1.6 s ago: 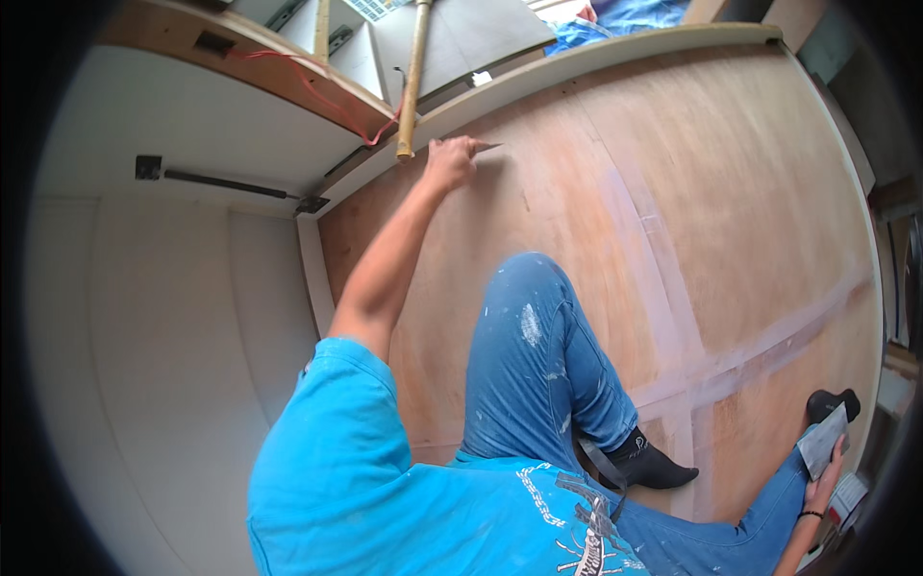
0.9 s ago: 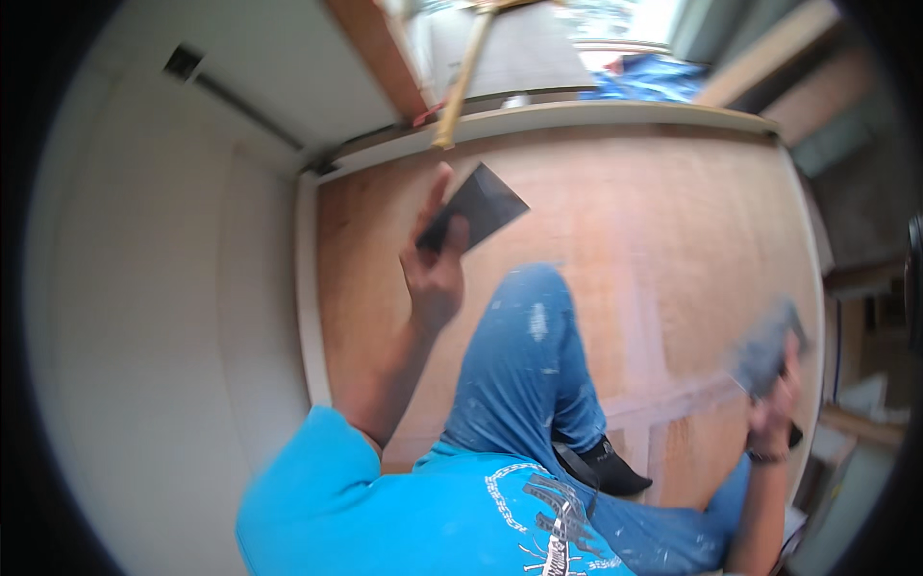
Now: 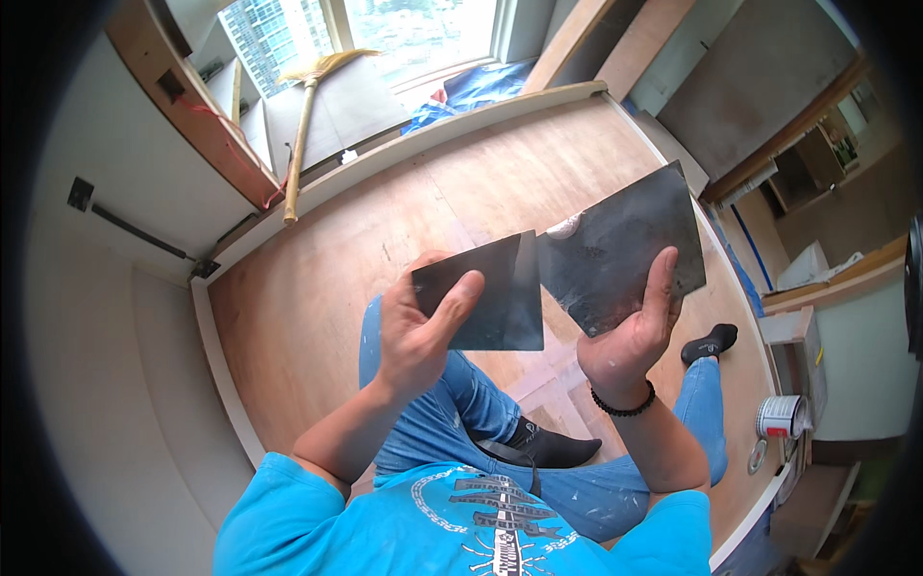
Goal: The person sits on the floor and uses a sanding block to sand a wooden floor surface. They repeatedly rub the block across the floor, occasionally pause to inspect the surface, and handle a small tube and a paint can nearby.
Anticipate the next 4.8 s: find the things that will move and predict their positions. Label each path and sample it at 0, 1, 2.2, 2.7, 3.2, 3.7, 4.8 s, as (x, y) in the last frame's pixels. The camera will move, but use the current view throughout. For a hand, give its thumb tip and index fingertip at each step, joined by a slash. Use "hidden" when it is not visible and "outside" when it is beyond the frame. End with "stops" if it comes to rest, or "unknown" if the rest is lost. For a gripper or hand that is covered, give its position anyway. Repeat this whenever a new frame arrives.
small dark metal scraper blade: (487, 295) (214, 295) (208, 297) (217, 321) (221, 318) (218, 314) (262, 404)
large grey metal scraper blade: (623, 252) hidden hidden hidden hidden hidden (689, 319)
left hand: (469, 281)/(472, 273) (215, 293)/(213, 298) (214, 297)/(213, 300) (226, 312)/(220, 314) (233, 304)/(222, 304) (226, 299)/(221, 299) (270, 409)/(250, 403)

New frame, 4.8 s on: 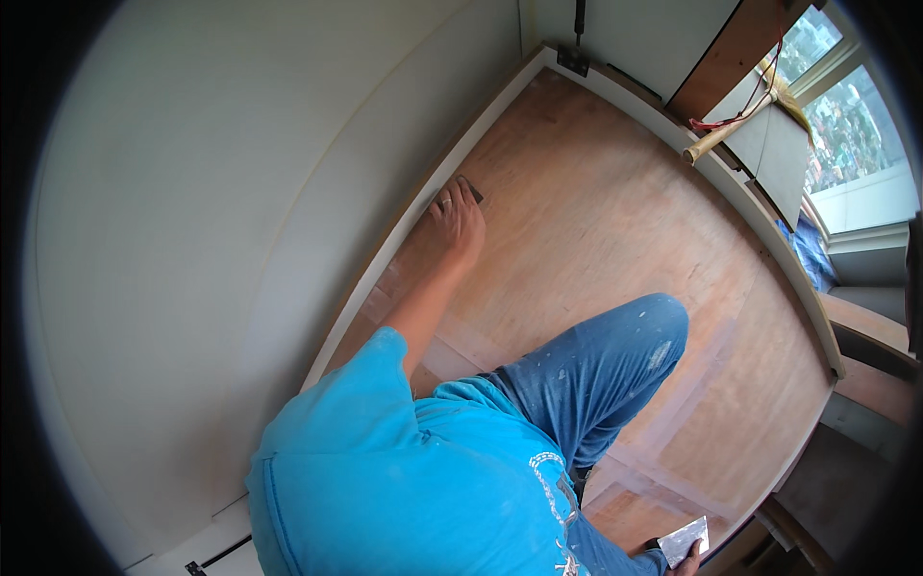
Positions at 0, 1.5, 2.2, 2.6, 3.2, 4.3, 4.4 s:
small dark metal scraper blade: (467, 193) (746, 248) hidden hidden hidden outside outside
large grey metal scraper blade: (684, 541) outside (366, 486) (366, 485) (202, 382) outside outside
left hand: (466, 204)/(459, 178) (751, 249)/(761, 221) unknown
right hand: (700, 541)/(689, 538) outside (351, 491)/(368, 496) (348, 489)/(366, 493) (166, 359)/(181, 383) (186, 569)/outside (206, 573)/outside

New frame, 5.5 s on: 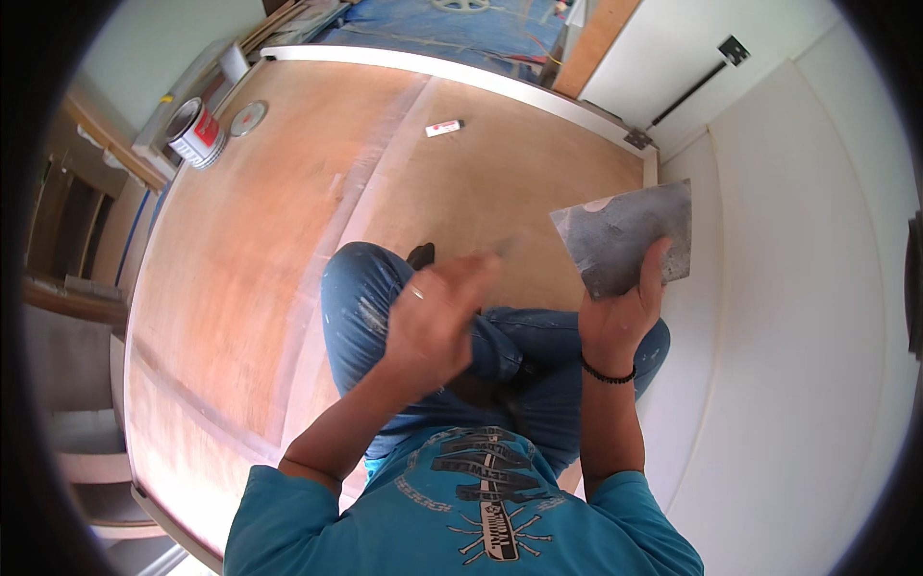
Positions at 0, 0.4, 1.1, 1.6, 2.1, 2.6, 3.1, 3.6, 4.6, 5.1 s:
small dark metal scraper blade: (498, 256) (523, 287) (480, 182) (613, 324) (485, 225) (514, 267) (474, 254) (543, 303) (582, 290) (559, 262)
large grey metal scraper blade: (625, 239) (610, 238) (633, 259) (597, 244) (573, 295) (551, 302) (599, 263) (637, 276) (601, 280) (658, 265)
left hand: (475, 306)/(494, 262) (526, 317)/(548, 282) (476, 226)/(487, 186) (587, 350)/(631, 338) (464, 184)/(478, 174) (531, 233)/(513, 201) (468, 238)/(452, 215) (528, 271)/(524, 269) (557, 334)/(596, 312) (556, 305)/(591, 283)
right hand: (668, 245)/(651, 214) (647, 258)/(633, 223) (663, 261)/(667, 229) (599, 242)/(563, 229) (591, 267)/(564, 257) (571, 275)/(547, 269) (636, 265)/(616, 245) (682, 297)/(671, 258) (619, 273)/(592, 263) (688, 278)/(678, 254)

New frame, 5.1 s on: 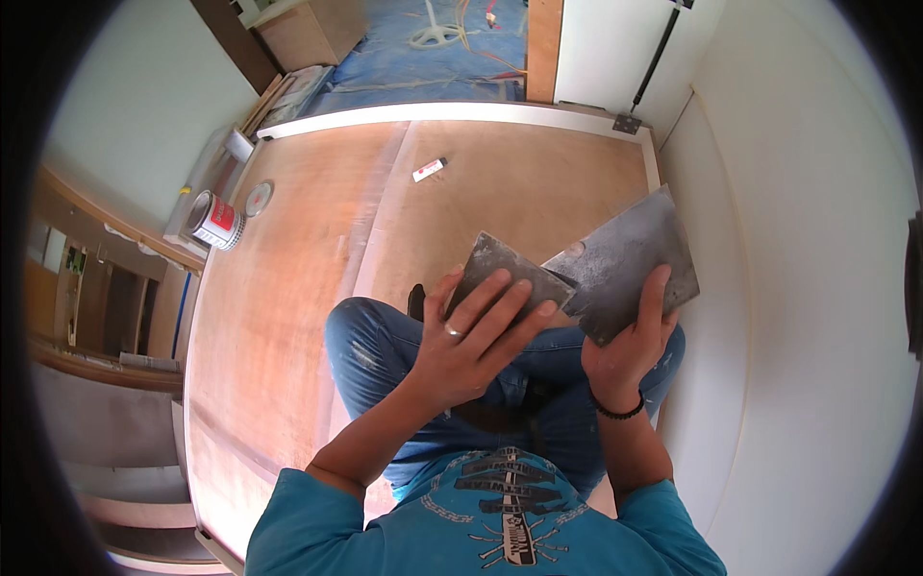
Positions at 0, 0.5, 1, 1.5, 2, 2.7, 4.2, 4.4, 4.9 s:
small dark metal scraper blade: (505, 288) (197, 233) (285, 87) (349, 215) (449, 308) (307, 217) (436, 296) (442, 311) (453, 286)
large grey metal scraper blade: (625, 265) (579, 282) (592, 271) (558, 282) (497, 303) (552, 290) (486, 292) (520, 278) (497, 266)
left hand: (516, 332)/(540, 304) (111, 315)/(111, 278) (276, 83)/(270, 74) (335, 239)/(342, 232) (435, 280)/(446, 258) (300, 222)/(300, 207) (430, 331)/(443, 288) (415, 331)/(448, 300) (438, 324)/(468, 289)
right hand: (662, 271)/(651, 244) (594, 281)/(592, 247) (609, 269)/(601, 257) (579, 263)/(563, 256) (502, 266)/(477, 269) (563, 269)/(551, 270) (505, 270)/(485, 269) (540, 251)/(520, 246) (511, 247)/(488, 244)

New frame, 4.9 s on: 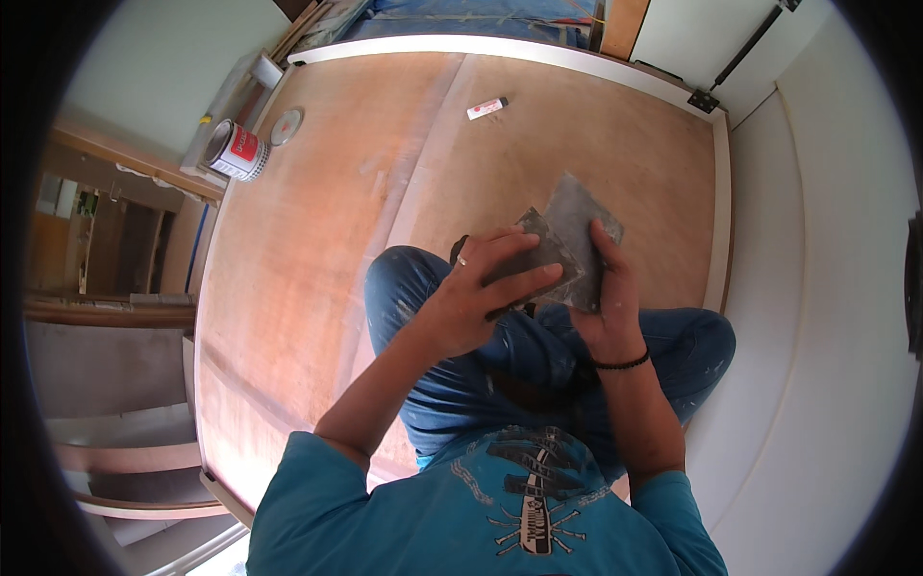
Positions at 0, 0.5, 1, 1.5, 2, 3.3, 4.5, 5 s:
small dark metal scraper blade: (531, 259) (339, 171) (357, 186) (345, 241) (549, 316) (544, 307) (575, 348) (557, 334)
large grey metal scraper blade: (580, 242) (625, 272) (648, 288) (648, 270) (651, 306) (685, 318) (663, 321) (674, 317)
left hand: (503, 297)/(554, 270) (337, 180)/(350, 157) (337, 199)/(359, 187) (324, 244)/(335, 229) (533, 294)/(534, 286) (510, 301)/(515, 265) (571, 355)/(578, 325) (547, 311)/(552, 298)
right hand: (600, 225)/(572, 215) (653, 251)/(632, 238) (666, 273)/(647, 267) (675, 262)/(659, 243) (683, 312)/(658, 275) (726, 336)/(716, 304) (683, 328)/(695, 307) (709, 334)/(708, 280)

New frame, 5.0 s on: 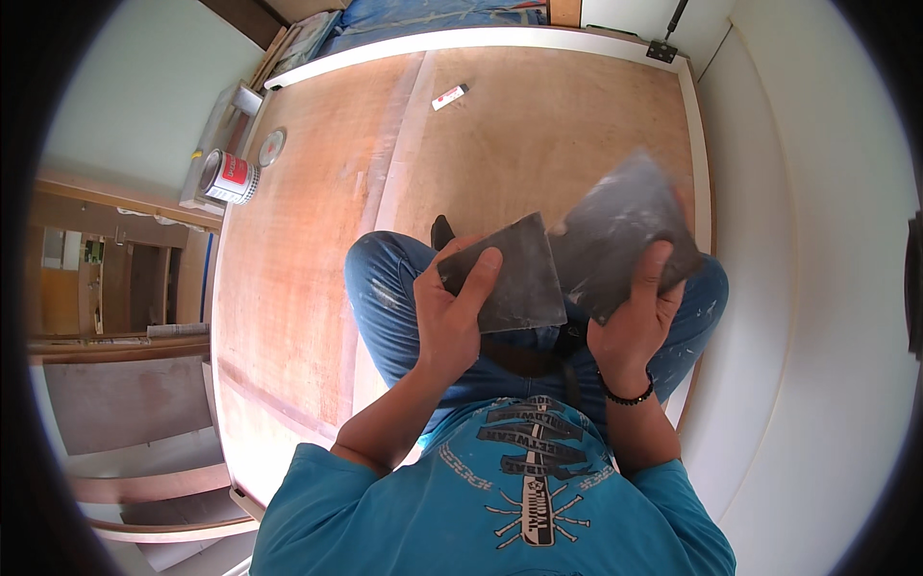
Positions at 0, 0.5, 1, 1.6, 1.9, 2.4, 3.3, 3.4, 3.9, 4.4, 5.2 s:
small dark metal scraper blade: (508, 278) (346, 200) (363, 185) (376, 177) (380, 194) (387, 200) (379, 241) (363, 262) (403, 168) (378, 261) (402, 229)
large grey metal scraper blade: (625, 239) (586, 256) (605, 237) (608, 240) (608, 240) (604, 241) (602, 237) (601, 235) (613, 234) (621, 234) (527, 238)
left hand: (490, 254)/(499, 244) (310, 212)/(327, 191) (362, 191)/(370, 179) (366, 187)/(381, 174) (365, 200)/(383, 191) (368, 211)/(390, 195) (367, 255)/(381, 241) (359, 262)/(373, 250) (391, 177)/(407, 171) (372, 278)/(388, 265) (363, 254)/(365, 213)
right hand: (664, 249)/(658, 197) (611, 233)/(597, 217) (626, 211)/(613, 215) (627, 213)/(617, 220) (628, 214)/(615, 221) (627, 213)/(613, 217) (623, 212)/(609, 215) (623, 210)/(610, 213) (629, 209)/(617, 211) (635, 211)/(625, 214) (559, 224)/(552, 206)

